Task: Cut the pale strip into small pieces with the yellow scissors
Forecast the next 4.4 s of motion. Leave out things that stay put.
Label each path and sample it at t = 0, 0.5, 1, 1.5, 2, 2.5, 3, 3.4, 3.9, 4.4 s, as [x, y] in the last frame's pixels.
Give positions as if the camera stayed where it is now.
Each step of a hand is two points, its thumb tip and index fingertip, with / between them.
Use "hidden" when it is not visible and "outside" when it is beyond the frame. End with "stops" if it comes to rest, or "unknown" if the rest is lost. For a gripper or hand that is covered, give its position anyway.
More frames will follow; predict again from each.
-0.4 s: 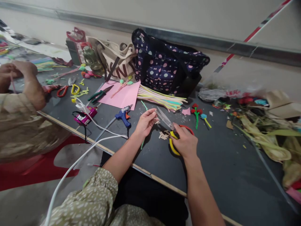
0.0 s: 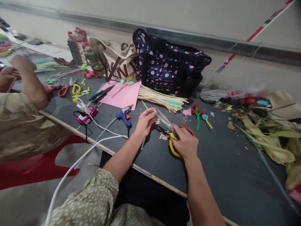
left hand: [156, 113]/[155, 109] [157, 113]/[155, 110] [157, 114]/[155, 110] [157, 114]/[155, 111] [157, 113]/[155, 110] [155, 113]/[152, 110] [160, 117]/[160, 109] [156, 113]/[154, 109] [157, 114]/[155, 109] [157, 116]/[154, 103]

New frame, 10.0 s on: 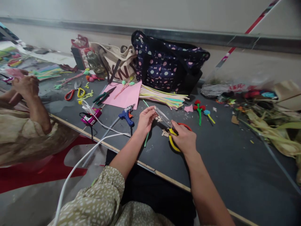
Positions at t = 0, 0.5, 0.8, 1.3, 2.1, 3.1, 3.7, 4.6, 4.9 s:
left hand: [156, 110]/[154, 108] [157, 111]/[155, 108] [157, 111]/[155, 108] [157, 110]/[155, 108] [157, 110]/[155, 107] [156, 110]/[152, 101] [157, 109]/[154, 106] stops
right hand: [172, 130]/[172, 121] [172, 130]/[172, 121] [171, 130]/[172, 122] [173, 129]/[173, 121] [172, 131]/[173, 121] [176, 128]/[178, 119] [170, 130]/[171, 121] stops

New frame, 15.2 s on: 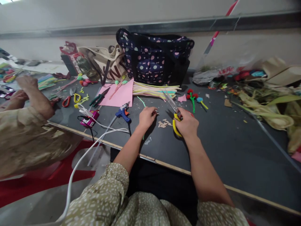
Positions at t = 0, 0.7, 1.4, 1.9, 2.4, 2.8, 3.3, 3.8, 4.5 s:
yellow and red handled scissors: [176, 112] [177, 112] [177, 112] [174, 114] [167, 118] [168, 117] [167, 117] stops
left hand: [155, 114]/[159, 110] [160, 116]/[162, 116] [163, 118]/[163, 120] [153, 105]/[151, 107] [150, 104]/[149, 102] [151, 105]/[150, 104] [149, 105]/[148, 104] stops
right hand: [176, 117]/[176, 110] [177, 117]/[176, 110] [176, 118]/[176, 110] [173, 119]/[173, 111] [167, 122]/[167, 113] [168, 122]/[168, 113] [167, 122]/[167, 113] stops

